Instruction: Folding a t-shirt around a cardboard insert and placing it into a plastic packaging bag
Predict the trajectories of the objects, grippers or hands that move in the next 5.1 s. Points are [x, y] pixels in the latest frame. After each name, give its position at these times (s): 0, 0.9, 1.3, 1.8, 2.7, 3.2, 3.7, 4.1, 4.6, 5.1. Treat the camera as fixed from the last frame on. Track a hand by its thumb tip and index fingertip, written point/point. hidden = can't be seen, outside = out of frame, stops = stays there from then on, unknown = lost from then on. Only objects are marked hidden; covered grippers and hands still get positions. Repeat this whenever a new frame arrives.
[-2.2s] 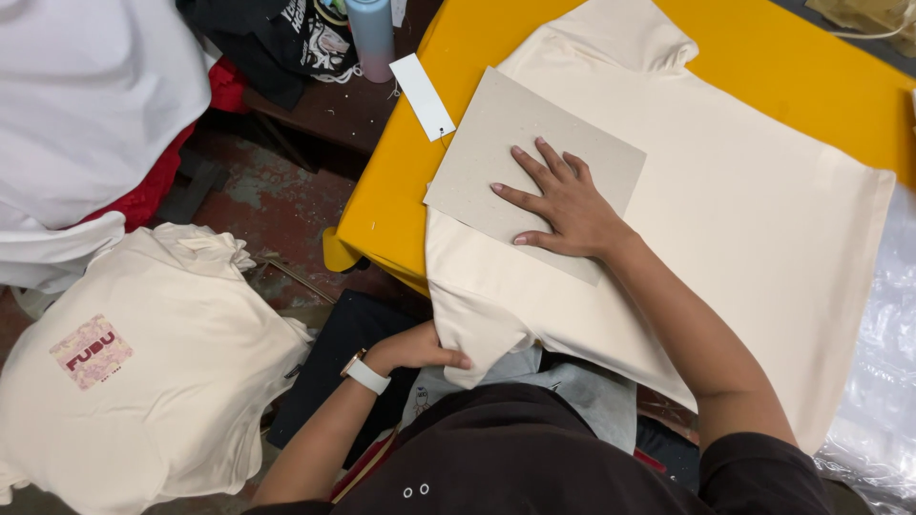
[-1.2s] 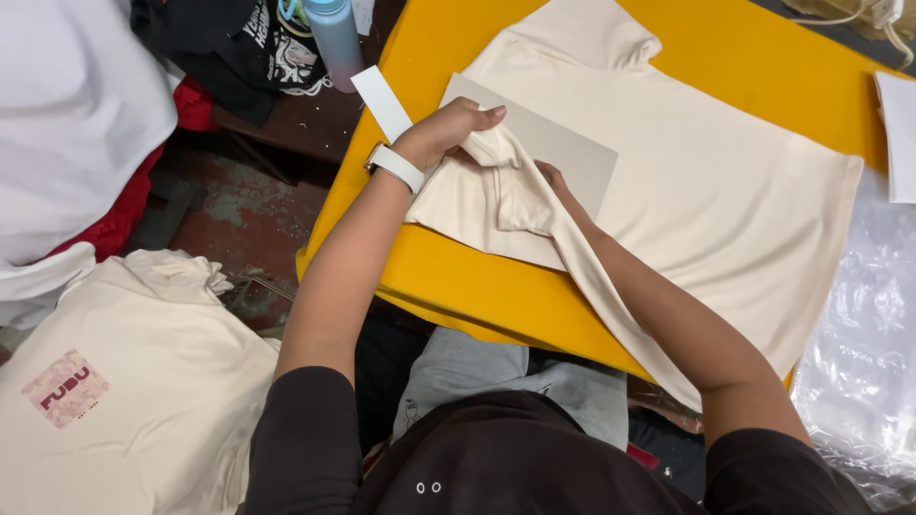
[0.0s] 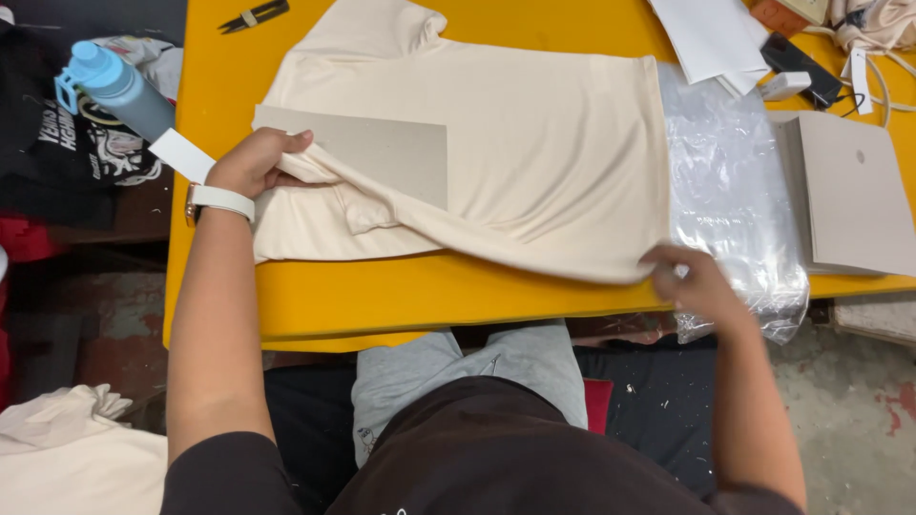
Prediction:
left hand: [317, 134]/[309, 144] [317, 133]/[311, 147] [311, 123]/[323, 144] [317, 145]/[326, 134] [315, 140]/[323, 136] [195, 265]/[176, 266] [213, 250]/[202, 262] [233, 254]/[219, 255] [246, 260]/[220, 252] [230, 278]/[248, 273]
right hand: [652, 273]/[641, 250] [584, 192]/[604, 157] [431, 152]/[433, 133] [436, 260]/[421, 257] [324, 193]/[319, 144] [322, 200]/[310, 153] [330, 193]/[324, 148] [331, 193]/[324, 149] unknown

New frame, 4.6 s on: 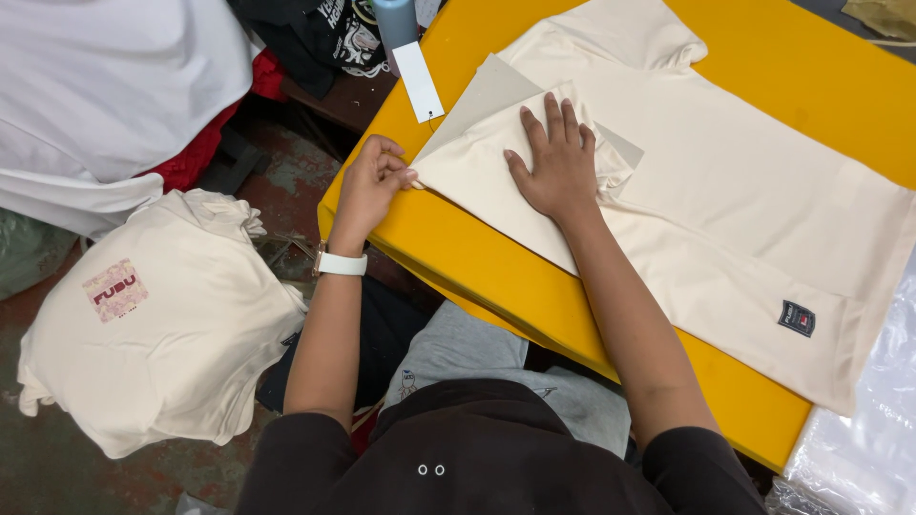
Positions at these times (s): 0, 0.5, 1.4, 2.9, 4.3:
left hand: [411, 171]/[397, 154] [391, 179]/[406, 182] [413, 182]/[414, 173] [422, 161]/[413, 168] [410, 163]/[386, 144]

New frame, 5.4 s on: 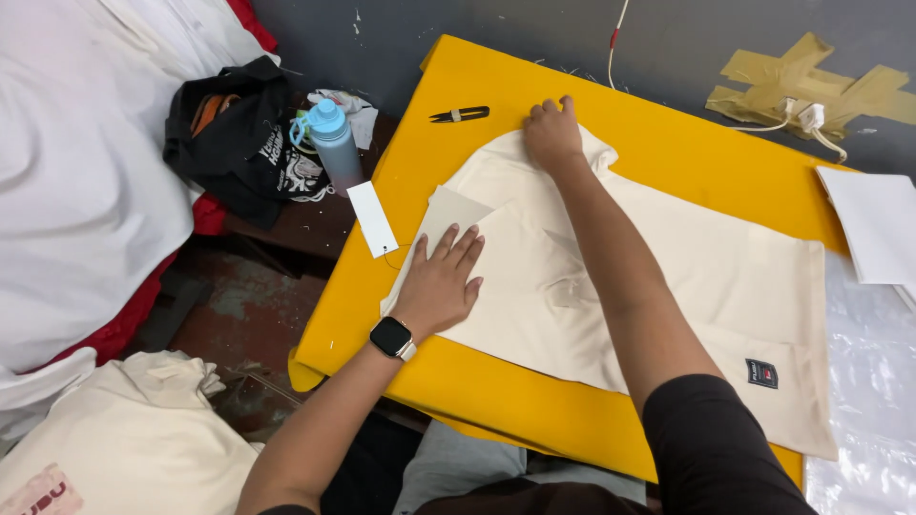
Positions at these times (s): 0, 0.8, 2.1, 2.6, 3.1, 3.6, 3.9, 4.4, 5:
cream t-shirt: [623, 293] [608, 320] [600, 319] [600, 316] [601, 323] [605, 320] [615, 322] [627, 322] [618, 329]
left hand: [479, 278]/[481, 238] [437, 214]/[437, 207] [522, 285]/[506, 232] [510, 279]/[504, 239] [480, 250]/[482, 249] [471, 257]/[489, 238] [468, 250]/[476, 236] [445, 172]/[436, 180] [449, 190]/[450, 185]
right hand: [538, 130]/[524, 116] [453, 361]/[471, 348] [848, 394]/[853, 394] [745, 356]/[760, 324] [570, 270]/[567, 254] [548, 258]/[547, 246] [488, 261]/[485, 244] [485, 267]/[481, 246] [483, 267]/[479, 246]

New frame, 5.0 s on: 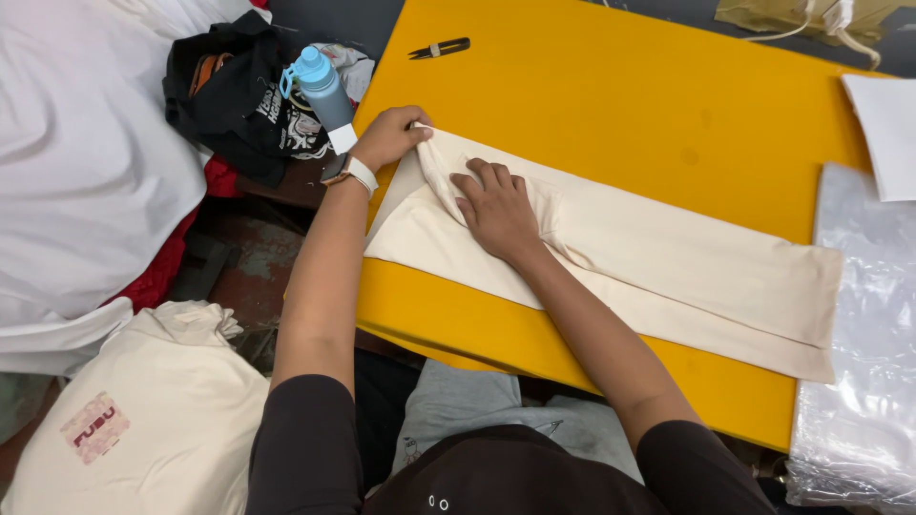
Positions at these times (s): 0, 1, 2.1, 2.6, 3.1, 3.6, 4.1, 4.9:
cream t-shirt: [601, 257] [604, 259] [571, 250] [564, 247] [541, 226] [518, 223] [507, 215] [510, 212]
black thread snips: [439, 49] [439, 49] [439, 49] [439, 49] [409, 58] [387, 142] [403, 152] [410, 151]
left hand: [426, 127]/[427, 123] [390, 148]/[395, 147] [404, 162]/[400, 167] [421, 68]/[421, 51] [402, 74]/[408, 66] [359, 144]/[386, 137] [403, 163]/[396, 148] [409, 161]/[401, 147]
right hand: [459, 200]/[456, 180] [441, 220]/[454, 183] stops

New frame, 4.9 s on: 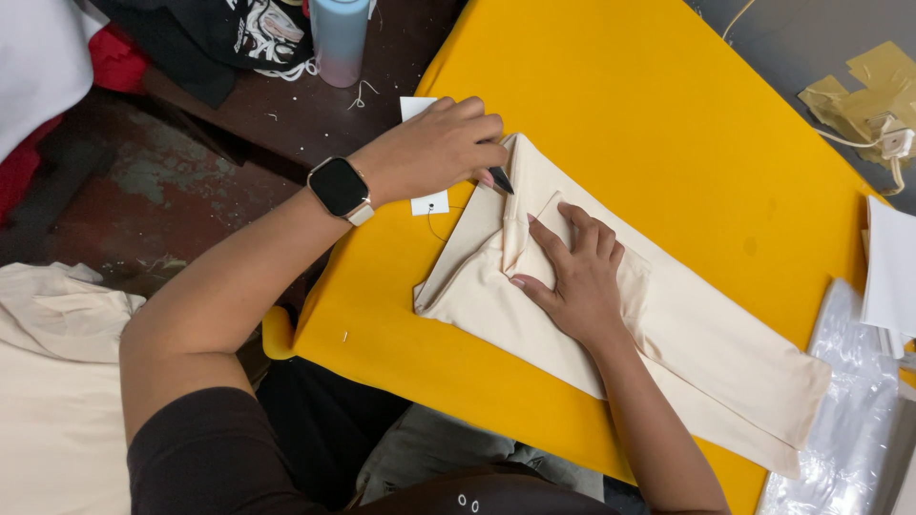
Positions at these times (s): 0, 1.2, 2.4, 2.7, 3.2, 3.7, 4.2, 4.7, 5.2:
cream t-shirt: [623, 308] [625, 306] [673, 354] [682, 363] [667, 340] [650, 334] [659, 329] [525, 272] [571, 277]
black thread snips: [495, 173] [497, 175] [532, 70] stops
left hand: [488, 184]/[483, 163] [487, 183]/[488, 161] [516, 146]/[484, 126] [444, 318]/[418, 283] [588, 269]/[600, 232] [580, 271]/[575, 215] [600, 302]/[599, 248] [584, 299]/[579, 248] [605, 292]/[608, 262]
right hand: [512, 277]/[530, 221] [513, 277]/[529, 219] [528, 289]/[540, 231] [531, 293]/[541, 236] [533, 273]/[535, 238] [770, 387]/[789, 357] [823, 410]/[836, 388] [680, 212]/[670, 180] [694, 320]/[698, 310]

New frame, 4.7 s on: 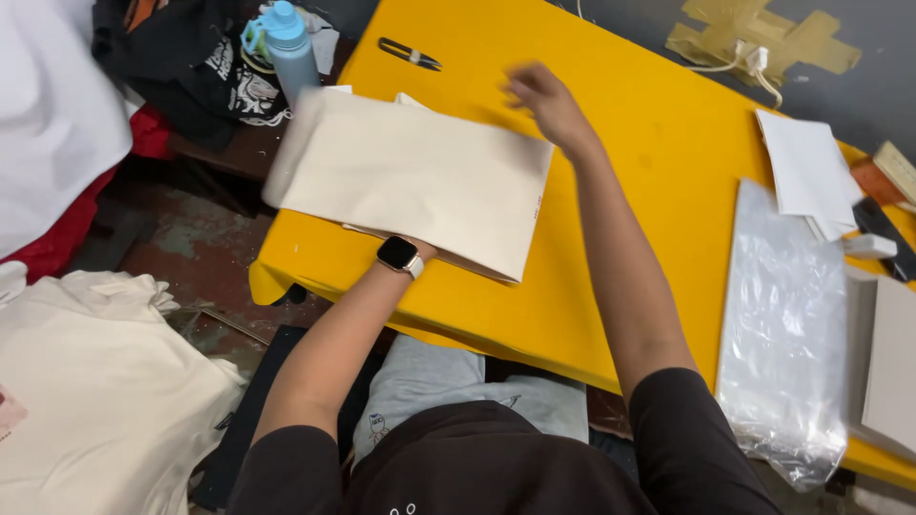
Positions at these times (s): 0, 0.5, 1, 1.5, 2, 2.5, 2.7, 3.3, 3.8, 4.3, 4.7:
cream t-shirt: [422, 179] [473, 191] [599, 264] [578, 261] [579, 256] [585, 253] [584, 254] [582, 255] [583, 252] [604, 258] [575, 258]
left hand: [470, 190]/[461, 156] [487, 183]/[488, 164] [535, 200]/[544, 197] [545, 169]/[535, 167] [522, 198]/[516, 179] [536, 179]/[538, 171] [533, 176]/[530, 181] [536, 166]/[532, 181] [538, 178]/[532, 174] [581, 312]/[578, 265] [552, 184]/[526, 177]
right hand: [514, 104]/[511, 90] [594, 216]/[598, 209] [679, 245]/[677, 241] [650, 201]/[654, 200] [650, 225]/[651, 216] [664, 220]/[662, 211] [665, 224]/[665, 214] [661, 209]/[657, 209] [660, 207]/[659, 208] [630, 327]/[643, 296] [649, 209]/[655, 203]

